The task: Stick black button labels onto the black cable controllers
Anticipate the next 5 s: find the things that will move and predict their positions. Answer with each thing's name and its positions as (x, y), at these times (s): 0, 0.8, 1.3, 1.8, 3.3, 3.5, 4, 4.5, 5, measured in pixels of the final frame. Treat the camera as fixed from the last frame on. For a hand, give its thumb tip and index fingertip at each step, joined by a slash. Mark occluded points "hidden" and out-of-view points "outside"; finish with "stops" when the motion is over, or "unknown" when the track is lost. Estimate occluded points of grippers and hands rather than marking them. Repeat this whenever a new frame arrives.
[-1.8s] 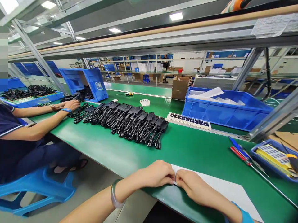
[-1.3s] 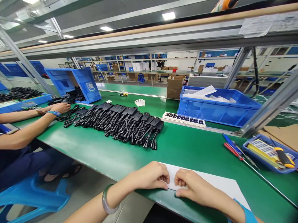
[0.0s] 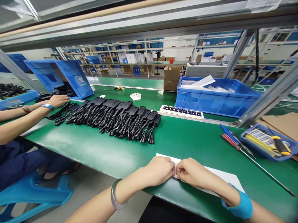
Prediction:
white label backing sheet: (205, 172) (203, 171) (196, 170) (194, 170) (200, 164) (199, 162) (201, 163) (203, 161) (204, 161)
left hand: (174, 172)/(172, 173) (186, 176)/(180, 174) (183, 172)/(180, 171) (188, 173)/(183, 172) (197, 171)/(192, 169) (206, 172)/(199, 169) (207, 171)/(201, 166) (215, 174)/(204, 166) (208, 168)/(204, 166)
right hand: (181, 173)/(180, 179) (185, 173)/(186, 179) (194, 175)/(193, 181) (198, 177)/(196, 181) (211, 173)/(210, 178) (211, 173)/(210, 178) (220, 172)/(222, 178) (226, 174)/(226, 178) (223, 167)/(225, 172)

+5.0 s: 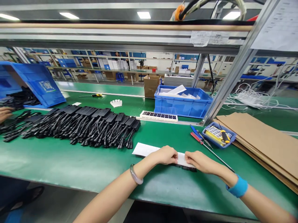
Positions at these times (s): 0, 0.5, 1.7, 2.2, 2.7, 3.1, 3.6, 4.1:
white label backing sheet: (175, 157) (172, 157) (172, 154) (172, 153) (171, 145) (168, 143) (164, 129) (165, 129)
black button label: hidden hidden hidden hidden (196, 146) (194, 145) (193, 138) (193, 132)
black button label: hidden hidden hidden hidden (189, 148) (187, 147) (177, 125) (177, 125)
black button label: hidden hidden hidden hidden (182, 147) (180, 146) (173, 126) (174, 126)
black button label: hidden hidden hidden hidden (175, 146) (174, 145) (170, 128) (170, 128)
black button label: hidden hidden hidden hidden (168, 145) (167, 144) (165, 129) (166, 129)
left hand: (177, 163)/(175, 161) (167, 159)/(167, 159) (152, 150)/(148, 149) (144, 147)/(150, 147) (146, 141)/(147, 127) (147, 137)/(144, 129) (148, 134)/(144, 126) (131, 124)/(129, 116)
right hand: (189, 160)/(190, 164) (187, 160)/(190, 165) (190, 154)/(193, 158) (192, 155)/(191, 157) (197, 139)/(196, 141) (196, 139)/(195, 142) unknown

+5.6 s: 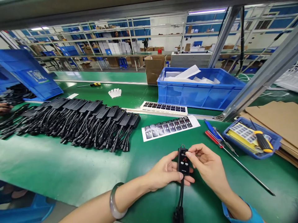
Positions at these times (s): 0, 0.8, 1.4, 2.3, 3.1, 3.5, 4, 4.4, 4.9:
black cable controller: (183, 162) (185, 162) (183, 161) (181, 152) (210, 149) stops
black cable controller: (135, 120) (135, 120) (135, 120) (135, 120) (135, 120) (135, 120) (133, 120) (163, 142) (177, 158)
black button label: (184, 162) (186, 162) (183, 161) (181, 152) hidden hidden hidden hidden (210, 149)
black button label: (188, 122) (188, 122) (188, 122) (188, 122) (188, 132) (197, 119) (183, 141) (183, 148) (177, 158)
left hand: (189, 177)/(189, 154) (192, 177)/(190, 155) (182, 158)/(189, 154) (177, 150)/(184, 148) (165, 153)/(168, 141) (162, 147)/(162, 139) (125, 126)/(123, 117) (169, 152)/(167, 146) (182, 175)/(179, 155)
right hand: (187, 152)/(189, 154) (186, 152)/(190, 155) (182, 154)/(184, 144) (179, 157)/(183, 137) (187, 123)/(188, 127) (205, 118)/(205, 119) (192, 139)/(193, 137) (193, 143)/(192, 143) (182, 149)/(183, 149)

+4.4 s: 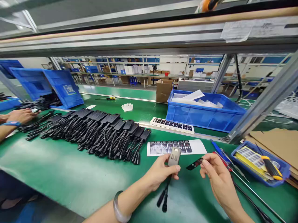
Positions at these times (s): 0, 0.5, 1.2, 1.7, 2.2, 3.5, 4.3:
black cable controller: (174, 157) (188, 175) (190, 176) (191, 176) (184, 170) (215, 169) (215, 169)
black button label: (195, 164) (190, 173) (191, 175) (192, 176) (184, 170) hidden hidden
black button label: (188, 146) (188, 146) (188, 146) (188, 146) (188, 146) (188, 147) (188, 155)
left hand: (181, 166)/(179, 161) (195, 191)/(190, 172) (196, 189)/(192, 173) (198, 191)/(192, 175) (182, 164)/(183, 166) (178, 173)/(177, 158) (146, 139)/(143, 132)
right hand: (203, 159)/(202, 160) (194, 164)/(194, 166) (192, 166)/(194, 168) (193, 165)/(193, 161) (179, 181)/(182, 156) (189, 140)/(188, 141) (195, 155)/(195, 156)

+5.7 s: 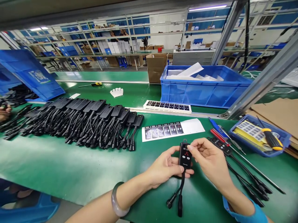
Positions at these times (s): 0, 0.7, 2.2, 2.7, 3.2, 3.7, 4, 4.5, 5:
black cable controller: (185, 155) (186, 157) (201, 151) (207, 155) stops
black cable controller: (138, 121) (138, 121) (138, 121) (138, 121) (136, 120) (161, 126) (176, 149) (185, 157) (185, 158)
black button label: (186, 155) (186, 158) hidden hidden (208, 155) stops
black button label: (179, 128) (179, 128) (179, 128) (179, 129) (189, 129) (191, 143) (195, 147) (188, 157) (186, 158)
left hand: (190, 170)/(188, 151) (192, 169)/(188, 153) (172, 151)/(172, 139) (169, 153)/(168, 141) (136, 127)/(140, 124) (155, 138)/(158, 130) (182, 165)/(181, 153) (191, 174)/(187, 155) (191, 170)/(188, 156)
right hand: (188, 146)/(191, 148) (188, 146)/(191, 149) (211, 159)/(200, 143) (177, 122)/(179, 124) (198, 127)/(198, 127) (201, 139)/(200, 140) (204, 139)/(202, 141) (191, 146)/(193, 148) (188, 148)/(190, 151)

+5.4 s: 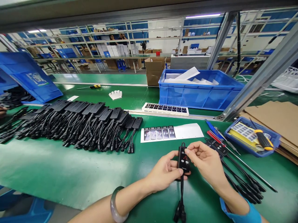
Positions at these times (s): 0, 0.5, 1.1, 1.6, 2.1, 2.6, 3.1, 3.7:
black cable controller: (183, 159) (183, 160) (178, 156) (178, 154) (197, 161) stops
black cable controller: (137, 123) (137, 123) (137, 123) (137, 123) (137, 123) (137, 123) (137, 124) (174, 149)
black button label: (184, 160) (184, 160) (178, 156) (178, 154) (195, 160) (195, 160) (195, 160) hidden
black button label: (171, 132) (171, 132) (171, 132) (171, 132) (171, 132) (175, 130) (181, 142) (187, 150)
left hand: (190, 171)/(186, 157) (191, 172)/(186, 160) (179, 154)/(179, 151) (174, 150)/(178, 150) (169, 157)/(165, 143) (169, 156)/(166, 141) (133, 130)/(131, 124) (180, 163)/(179, 154)
right hand: (185, 149)/(188, 152) (186, 149)/(190, 144) (180, 154)/(176, 140) (176, 160)/(176, 139) (181, 136)/(177, 131) (179, 124)/(180, 126) (190, 142)/(190, 142) (195, 143)/(196, 147)

